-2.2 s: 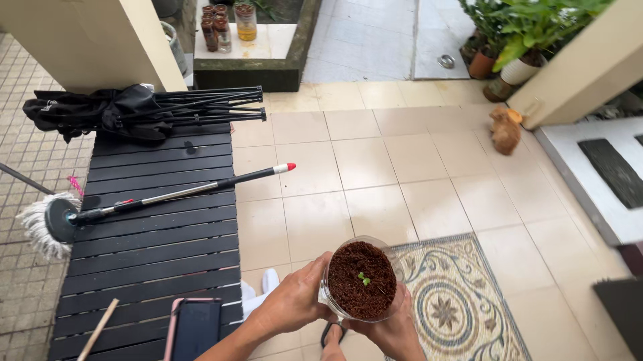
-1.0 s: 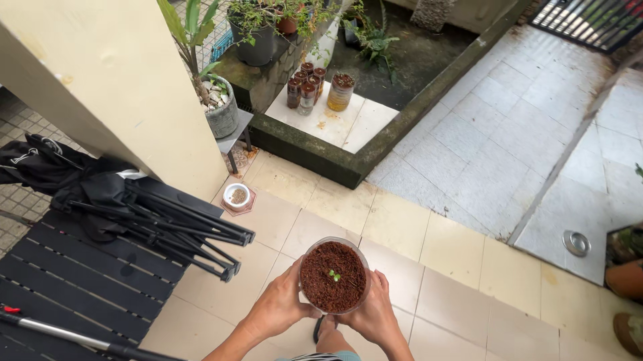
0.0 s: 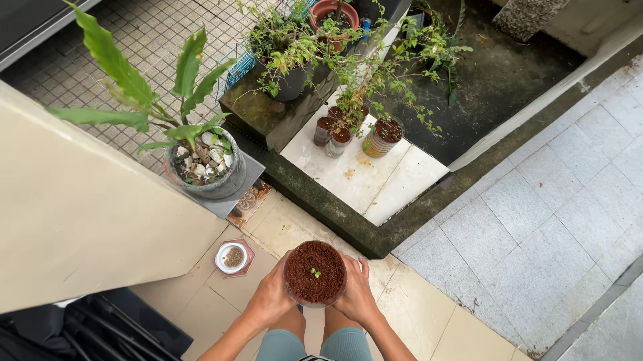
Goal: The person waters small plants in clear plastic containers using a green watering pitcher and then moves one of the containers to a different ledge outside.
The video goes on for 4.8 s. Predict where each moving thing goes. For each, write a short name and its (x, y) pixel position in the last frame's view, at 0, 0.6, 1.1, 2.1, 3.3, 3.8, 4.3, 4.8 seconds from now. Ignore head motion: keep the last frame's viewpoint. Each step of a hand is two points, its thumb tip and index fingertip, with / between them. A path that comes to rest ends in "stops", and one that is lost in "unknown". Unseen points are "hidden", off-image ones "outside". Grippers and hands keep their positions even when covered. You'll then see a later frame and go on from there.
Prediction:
clear plastic seedling container: (314, 274) (307, 204) (312, 159) (317, 145) stops
left hand: (304, 292)/(291, 249) (306, 212)/(291, 184) (307, 165)/(299, 145) (312, 157)/(306, 137) (300, 116)/(293, 99) stops
right hand: (318, 298)/(332, 252) (315, 210)/(319, 183) (316, 172)/(321, 152) (316, 158)/(323, 143) (357, 119)/(359, 118) (355, 121)/(355, 117) (357, 115)/(357, 115) (311, 128)/(312, 126)

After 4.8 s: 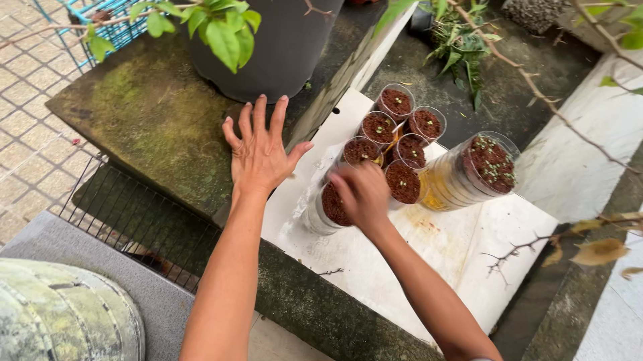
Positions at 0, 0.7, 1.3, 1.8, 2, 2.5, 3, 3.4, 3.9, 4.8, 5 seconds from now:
right hand: (335, 182)/(339, 175) (318, 234)/(340, 210) (307, 236)/(319, 211) (303, 234)/(326, 212) (304, 231)/(327, 211) (314, 227)/(334, 208) (335, 226)/(356, 216) (353, 214)/(385, 204) (390, 200)/(398, 196) (405, 191)/(398, 195) (403, 231)/(404, 228)

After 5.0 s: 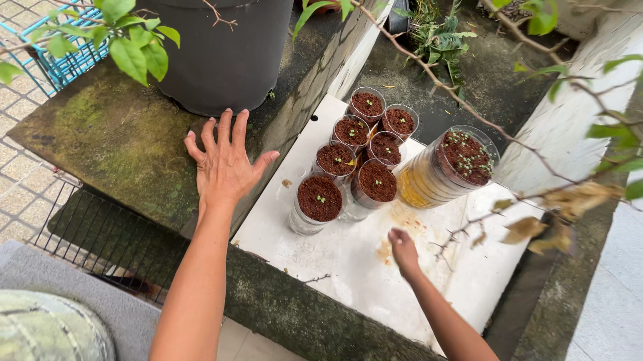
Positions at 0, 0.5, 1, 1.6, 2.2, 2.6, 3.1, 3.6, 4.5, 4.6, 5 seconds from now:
left hand: (276, 155)/(244, 113) (308, 230)/(281, 206) outside unknown
right hand: (389, 231)/(392, 228) (410, 281)/(414, 256) outside unknown

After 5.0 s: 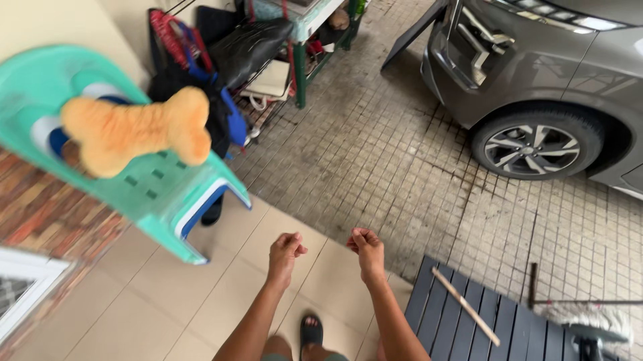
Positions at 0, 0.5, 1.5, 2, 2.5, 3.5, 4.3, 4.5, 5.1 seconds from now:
left hand: (299, 234)/(300, 241) (327, 105)/(329, 111) (379, 5)/(380, 11) outside outside outside outside outside outside
right hand: (356, 231)/(353, 233) (365, 113)/(363, 115) (403, 2)/(401, 5) outside outside outside outside outside outside

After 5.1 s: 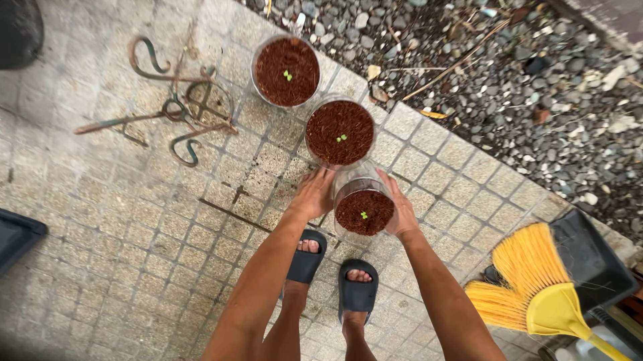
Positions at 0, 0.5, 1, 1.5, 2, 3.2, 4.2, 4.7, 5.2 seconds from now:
clear plastic seedling container: (363, 206) (363, 217) outside hidden hidden hidden hidden hidden hidden
left hand: (338, 197)/(336, 161) (340, 211)/(343, 170) outside/(303, 337) unknown
right hand: (373, 215)/(378, 168) (362, 212)/(371, 176) outside/(375, 342) unknown

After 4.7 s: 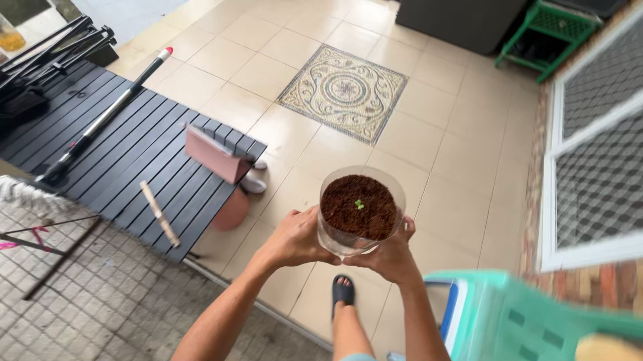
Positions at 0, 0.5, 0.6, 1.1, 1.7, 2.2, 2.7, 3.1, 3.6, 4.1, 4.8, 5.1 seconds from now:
clear plastic seedling container: (358, 213) (347, 62) (336, 44) outside outside outside outside outside outside (12, 44) (11, 64) (10, 66)
left hand: (335, 263)/(334, 206) (337, 86)/(324, 57) (327, 62)/(313, 38) outside outside outside outside outside outside (14, 43)/outside (22, 67)/(1, 68) (22, 68)/(0, 71)
right hand: (344, 263)/(365, 209) (345, 106)/(349, 71) (336, 85)/(337, 52) outside outside outside outside outside (19, 3)/outside (31, 53)/(25, 53) (28, 70)/(16, 66) (29, 72)/(18, 68)

